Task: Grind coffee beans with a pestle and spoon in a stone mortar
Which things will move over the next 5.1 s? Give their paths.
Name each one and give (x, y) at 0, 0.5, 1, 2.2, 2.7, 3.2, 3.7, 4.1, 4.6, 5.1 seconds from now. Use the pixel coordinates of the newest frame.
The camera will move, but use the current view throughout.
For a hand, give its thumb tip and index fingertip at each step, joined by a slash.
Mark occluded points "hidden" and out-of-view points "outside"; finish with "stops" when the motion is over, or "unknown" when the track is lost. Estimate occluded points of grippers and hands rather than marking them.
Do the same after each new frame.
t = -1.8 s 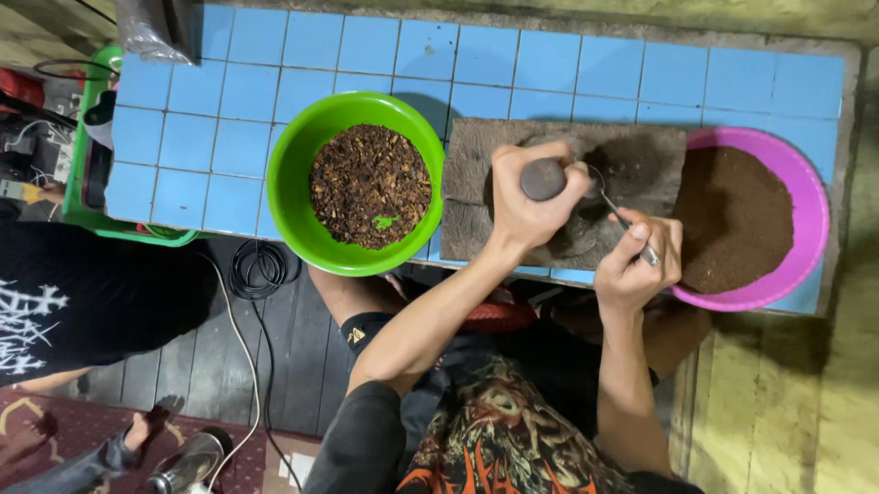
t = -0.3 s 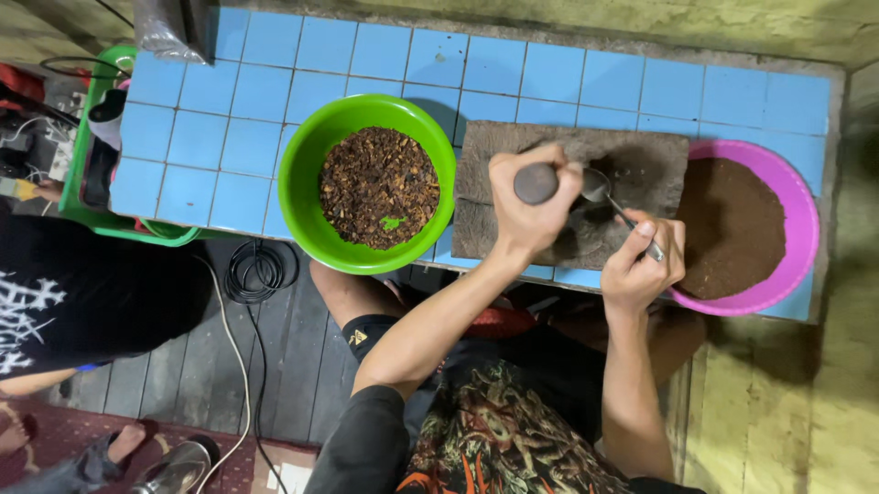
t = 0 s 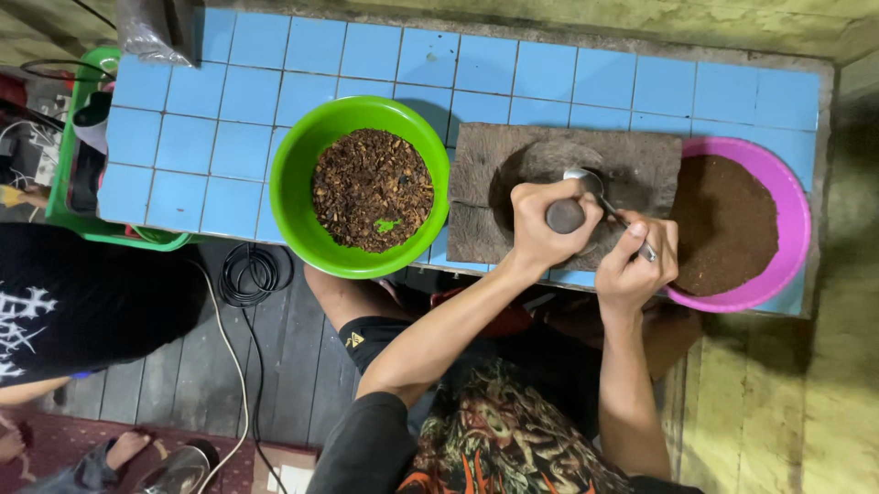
dark brown pestle: (564, 215) (527, 198) (495, 196) (440, 196) stops
metal spoon: (611, 210) (613, 210) (605, 212) (594, 226) (572, 228) (604, 226) (569, 225) (570, 225) (600, 201) (564, 220)
left hand: (589, 200)/(573, 221) (573, 176)/(552, 209) (484, 161)/(481, 200) (356, 170)/(365, 197) (360, 168)/(372, 198) (359, 170)/(373, 200) (360, 172)/(373, 200) (359, 180)/(373, 206) (361, 171)/(372, 200) (358, 182)/(374, 208)
right hand: (643, 225)/(617, 224) (644, 222)/(616, 221) (614, 210)/(604, 216) (614, 222)/(595, 242) (584, 215)/(574, 241) (626, 214)/(607, 239) (576, 213)/(569, 226) (579, 211)/(573, 227) (625, 185)/(607, 207) (572, 208)/(566, 221)

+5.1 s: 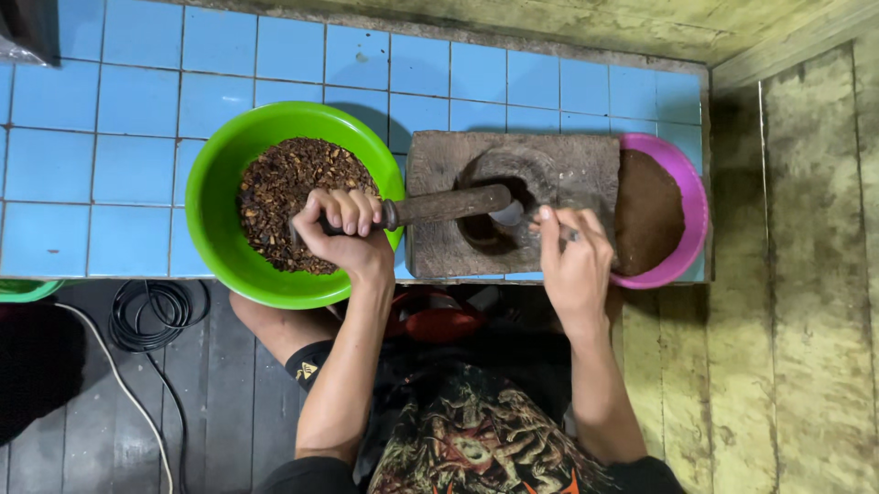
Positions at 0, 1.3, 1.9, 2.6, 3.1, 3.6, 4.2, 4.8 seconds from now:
metal spoon: (534, 222) (511, 218) (517, 212) (517, 206) (533, 215) (535, 215) (534, 196) (524, 218)
left hand: (313, 199)/(334, 227) (281, 228)/(335, 238) stops
right hand: (542, 211)/(535, 223) (520, 232)/(511, 226) (528, 228)/(518, 223) (528, 222)/(520, 218) (538, 220)/(530, 221) (542, 218)/(533, 216) (534, 209)/(528, 210) (536, 227)/(527, 229)

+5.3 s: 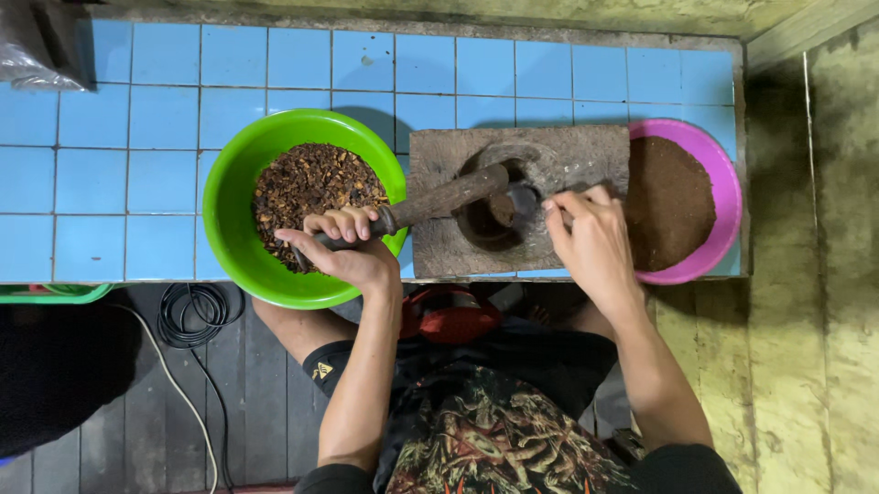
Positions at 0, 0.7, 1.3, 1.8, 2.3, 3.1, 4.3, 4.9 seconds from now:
metal spoon: (544, 203) (534, 191) (522, 217) (529, 208) (531, 237) (529, 189) (531, 191) (559, 196)
right hand: (551, 208)/(546, 212) (525, 211)/(512, 203) (531, 240)/(516, 235) (539, 224)/(530, 219) (543, 248)/(536, 244) (527, 211)/(519, 208) (547, 205)/(539, 199) (564, 213)/(563, 216)

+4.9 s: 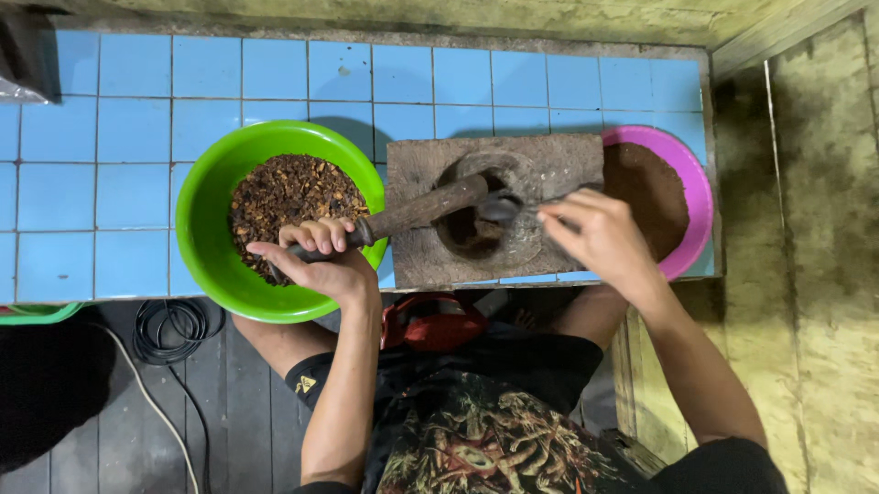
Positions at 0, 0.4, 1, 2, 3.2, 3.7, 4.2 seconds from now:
metal spoon: (537, 204) (557, 197) (552, 212) (526, 216) (515, 229) (522, 207) (608, 203)
left hand: (251, 254)/(310, 251) (253, 247)/(310, 246) (253, 246)/(310, 241) (268, 272)/(325, 260) (266, 266)/(325, 256) (265, 266)/(326, 257) (288, 243)/(323, 257)
right hand: (542, 221)/(542, 224) (580, 201)/(566, 200) (569, 225)/(560, 218) (530, 229)/(528, 224) (522, 236)/(518, 232) (529, 210)/(526, 209) (651, 193)/(634, 203)

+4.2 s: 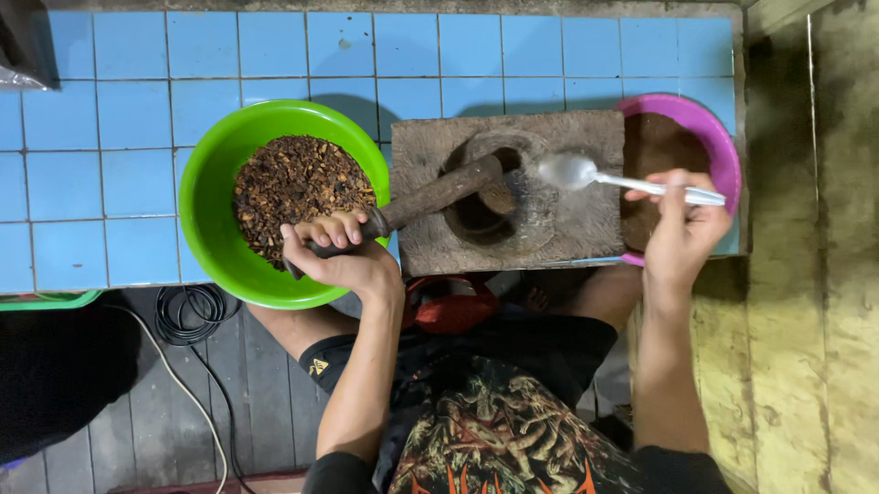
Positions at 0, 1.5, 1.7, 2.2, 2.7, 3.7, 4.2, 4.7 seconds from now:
dark brown pestle: (396, 214) (481, 202) (466, 207) (486, 208) (457, 206) (473, 184) (483, 186) (480, 208)
metal spoon: (625, 182) (616, 174) (619, 174) (607, 185) stops
left hand: (287, 233)/(324, 247) (505, 170)/(511, 202) (495, 171)/(501, 207) (500, 178)/(486, 219) (496, 166)/(497, 205) (509, 157)/(492, 196) (512, 153)/(500, 192) (515, 167)/(511, 209)
right hand: (673, 171)/(653, 182) (654, 205)/(626, 190) (658, 205)/(628, 188) (646, 216)/(627, 198) (651, 212)/(628, 195) (648, 206)/(625, 196) stops

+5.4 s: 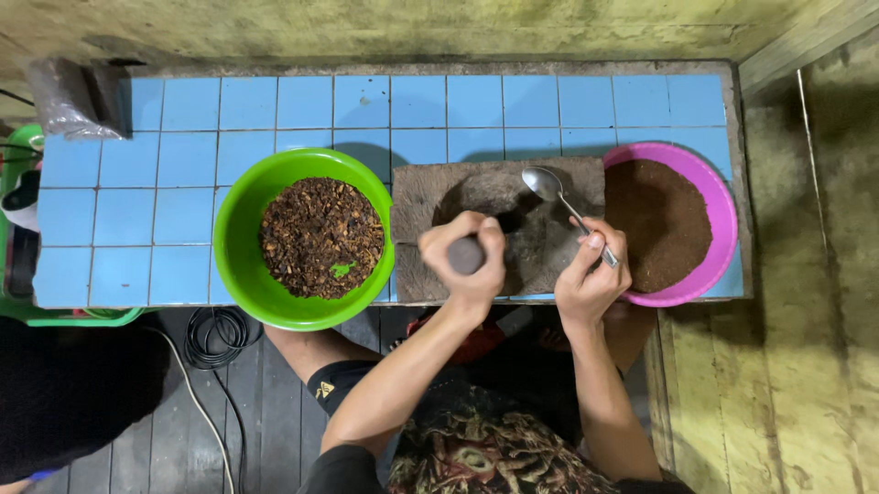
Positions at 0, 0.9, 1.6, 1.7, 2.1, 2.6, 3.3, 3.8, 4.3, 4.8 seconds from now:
dark brown pestle: (467, 254) (476, 237) (480, 239) (472, 227) (486, 231) (454, 214) (451, 210) (458, 194) (480, 187) (477, 210)
left hand: (492, 218)/(493, 252) (497, 210)/(489, 241) (496, 216)/(487, 244) (489, 208)/(481, 237) (503, 212)/(492, 238) (490, 193)/(481, 224) (487, 186)/(481, 224) (478, 179)/(476, 212) (504, 178)/(496, 207) (512, 189)/(499, 221)

